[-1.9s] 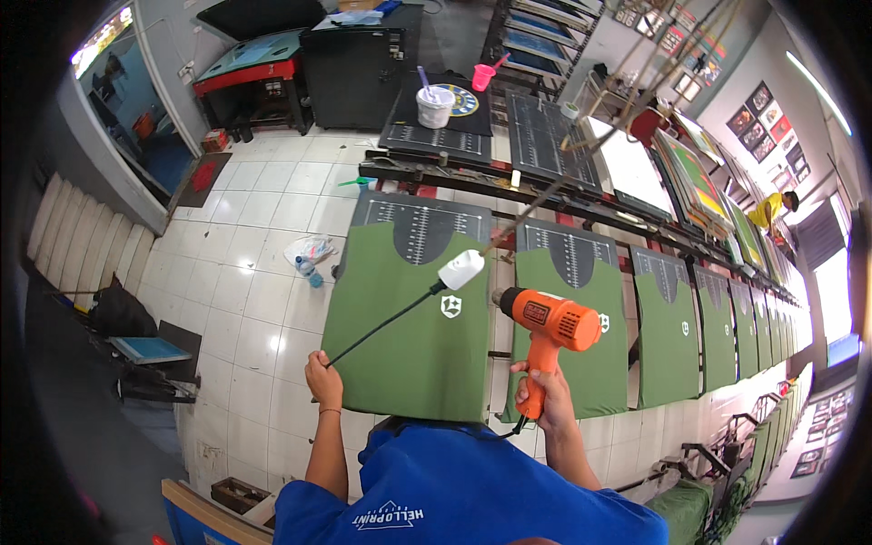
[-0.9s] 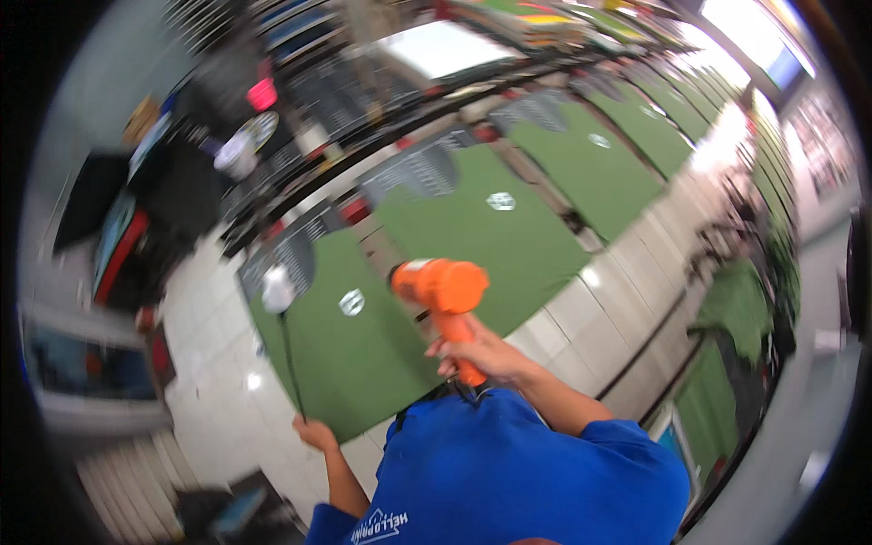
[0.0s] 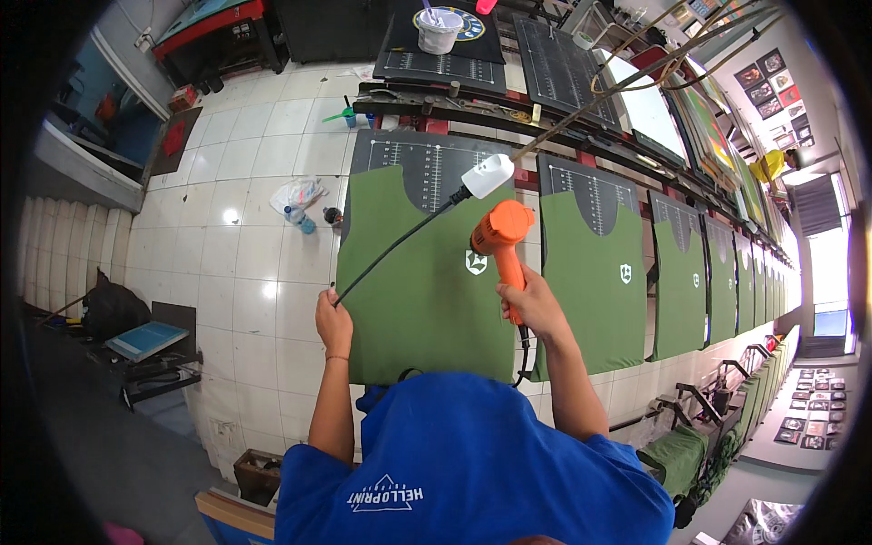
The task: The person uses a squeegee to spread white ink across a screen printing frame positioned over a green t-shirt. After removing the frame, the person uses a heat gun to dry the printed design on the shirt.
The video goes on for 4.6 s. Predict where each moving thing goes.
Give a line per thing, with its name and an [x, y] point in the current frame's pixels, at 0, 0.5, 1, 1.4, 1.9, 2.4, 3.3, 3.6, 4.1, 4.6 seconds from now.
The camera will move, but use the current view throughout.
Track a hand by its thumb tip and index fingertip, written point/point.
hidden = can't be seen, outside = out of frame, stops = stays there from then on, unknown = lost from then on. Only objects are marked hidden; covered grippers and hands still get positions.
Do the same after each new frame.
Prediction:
orange heat gun: [503, 237] [506, 238] [500, 248] [507, 254] [520, 257] [660, 290] [661, 264] [663, 265] [661, 269] [665, 274]
black power cord with white plug: [396, 243] [398, 250] [393, 242] [392, 242] [350, 288] [431, 290] [434, 280] [439, 288] [433, 281] [443, 288]
left hand: [331, 290]/[334, 294] [329, 289]/[332, 296] [329, 289]/[332, 295] [328, 289]/[331, 294] [298, 347]/[295, 339] [388, 363]/[379, 360] [405, 353]/[393, 353] stops
right hand: [499, 286]/[498, 273] [502, 286]/[502, 277] [500, 298]/[498, 285] [503, 305]/[502, 290] [519, 312]/[513, 298] [646, 326]/[643, 318] [657, 298]/[652, 292] [656, 299]/[653, 292] [658, 303]/[654, 296] [659, 310]/[655, 302]

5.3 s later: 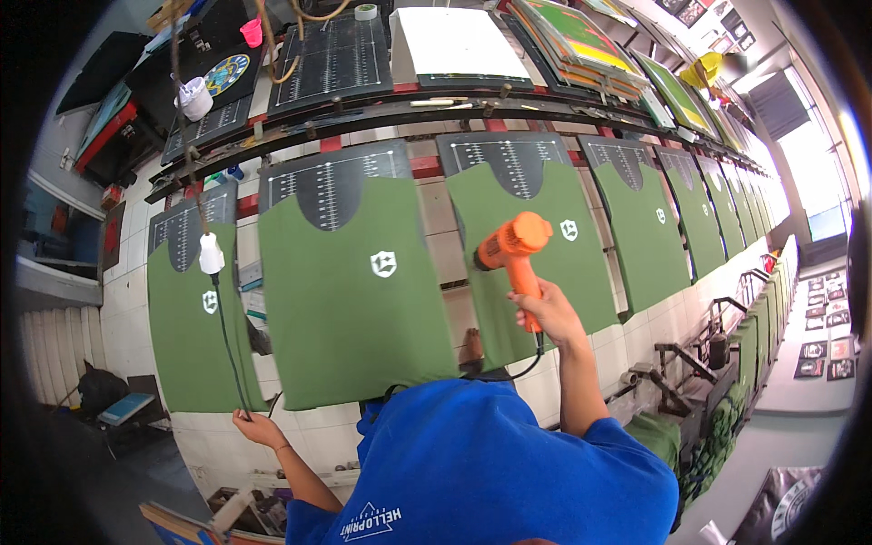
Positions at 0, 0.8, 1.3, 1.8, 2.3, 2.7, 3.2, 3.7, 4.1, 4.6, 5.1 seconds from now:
orange heat gun: [515, 248] [605, 206] [603, 208] [603, 213] [608, 220] [608, 216] [586, 201] [659, 224] [693, 204] stops
black power cord with white plug: [226, 341] [334, 354] [334, 345] [343, 331] [342, 328] [335, 328] [337, 321] [348, 346] [490, 307] stops
left hand: [246, 411]/[239, 407] [384, 399]/[363, 404] [380, 377]/[351, 379] [374, 356]/[351, 358] [376, 356]/[353, 356] [374, 358]/[351, 357] [368, 354]/[346, 355] [400, 369]/[378, 373] [525, 330]/[507, 329] stops
right hand: [515, 296]/[513, 283] [606, 244]/[600, 239] [607, 245]/[601, 240] [610, 252]/[603, 246] [614, 260]/[607, 252] [612, 255]/[607, 248] [591, 242]/[585, 237] [665, 259]/[659, 258] [695, 230]/[689, 227] stops

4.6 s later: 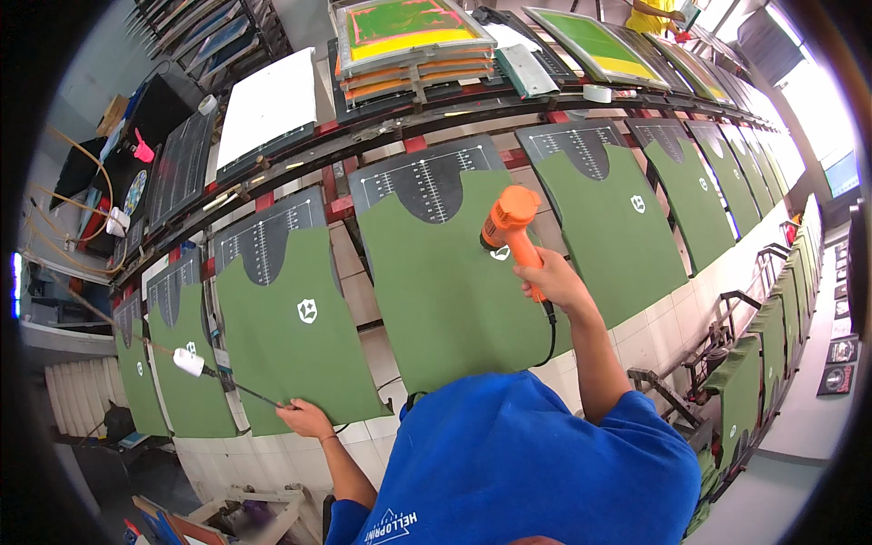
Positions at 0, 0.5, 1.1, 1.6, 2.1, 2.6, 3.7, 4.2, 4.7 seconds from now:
orange heat gun: [512, 221] [519, 219] [524, 227] [520, 233] [517, 230] [614, 227] [664, 180] [667, 177] [664, 187]
black power cord with white plug: [247, 390] [243, 392] [246, 392] [244, 391] [243, 393] [285, 409] [428, 329] stops
left hand: [292, 401]/[280, 404] [292, 402]/[281, 405] [293, 402]/[279, 404] [293, 402]/[280, 404] [293, 402]/[280, 405] [356, 406]/[338, 413] [483, 346]/[465, 350] stops
right hand: [516, 268]/[518, 263] [522, 265]/[522, 258] [526, 275]/[526, 266] [522, 283]/[523, 277] [525, 281]/[524, 275] [631, 272]/[623, 268] [673, 210]/[667, 207] [673, 209]/[667, 207] [677, 217]/[671, 216]

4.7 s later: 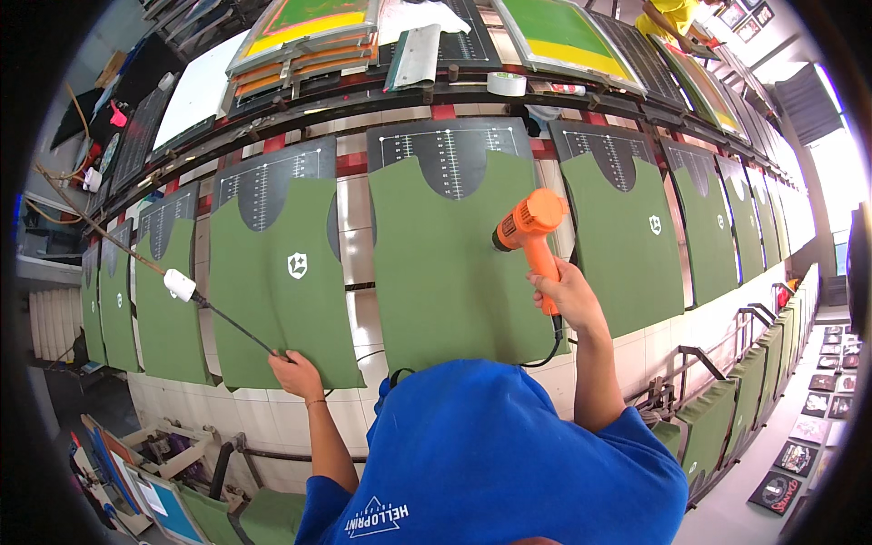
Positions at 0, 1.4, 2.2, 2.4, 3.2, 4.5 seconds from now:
orange heat gun: [531, 225] [575, 234] [693, 207] [690, 205] [690, 211] [695, 222]
black power cord with white plug: [237, 326] [236, 340] [479, 326] [463, 316] [456, 302] [458, 301]
left hand: [288, 353]/[275, 353] [295, 361]/[281, 362] [539, 342]/[522, 341] [522, 338]/[506, 337] [511, 329]/[497, 328] [510, 329]/[497, 327]
right hand: [535, 274]/[534, 268] [584, 283]/[578, 278] [693, 238]/[687, 232] [692, 237]/[686, 232] [692, 244]/[686, 237] [698, 254]/[692, 249]

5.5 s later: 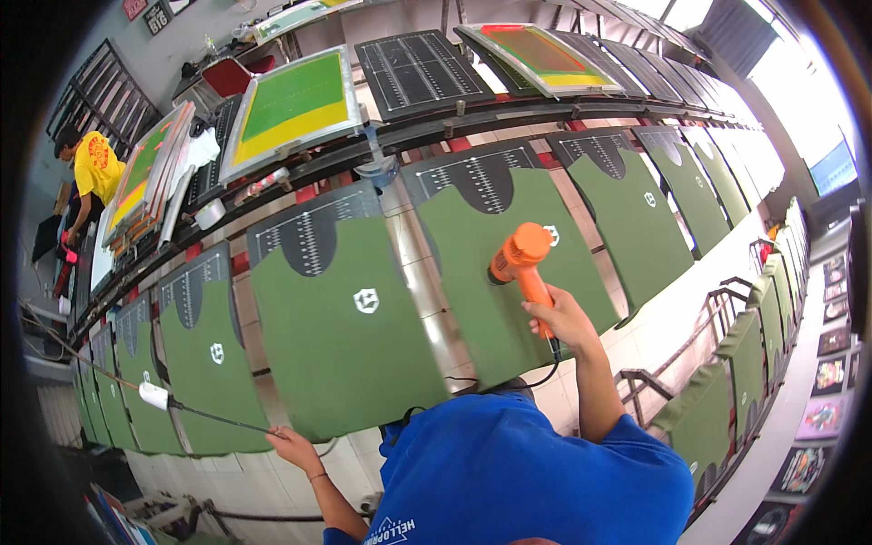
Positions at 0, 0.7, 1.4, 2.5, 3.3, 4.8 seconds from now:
orange heat gun: [523, 258] [574, 202] [572, 203] [586, 216] [572, 210] [677, 173]
black power cord with white plug: [222, 420] [329, 391] [313, 375] [311, 369] [305, 372] [492, 315]
left hand: [279, 428]/[279, 430] [408, 392]/[400, 394] [392, 387]/[384, 389] [392, 384]/[383, 386] [381, 383]/[376, 387] [551, 323]/[545, 330]
right hand: [525, 304]/[523, 294] [585, 238]/[579, 233] [583, 240]/[579, 235] [592, 256]/[589, 252] [589, 249]/[584, 245] [684, 197]/[678, 197]

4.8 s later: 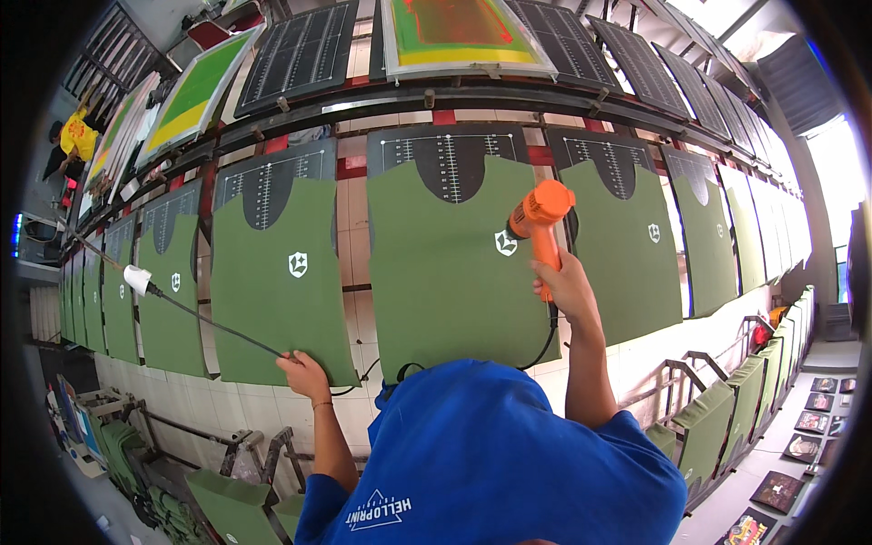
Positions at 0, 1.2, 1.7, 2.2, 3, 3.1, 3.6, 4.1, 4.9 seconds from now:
orange heat gun: [542, 217] [530, 233] [536, 235] [533, 219] [690, 219] [693, 214] [690, 213] [688, 216] [691, 223]
black power cord with white plug: [218, 326] [218, 323] [224, 322] [217, 324] [456, 340] [472, 325] [392, 314] stops
left hand: [293, 353]/[287, 356] [296, 351]/[289, 355] [298, 352]/[292, 355] [289, 352]/[289, 356] [533, 356]/[532, 355] [545, 344]/[544, 343] [478, 344]/[471, 344] [483, 337]/[474, 341] [483, 336]/[475, 339]
right hand: [533, 262]/[535, 257] [532, 281]/[533, 275] [534, 285]/[536, 279] [545, 273]/[542, 266] [693, 260]/[685, 254] [693, 256]/[686, 250] [691, 251]/[687, 250] [691, 255]/[688, 255] [691, 265]/[689, 266]

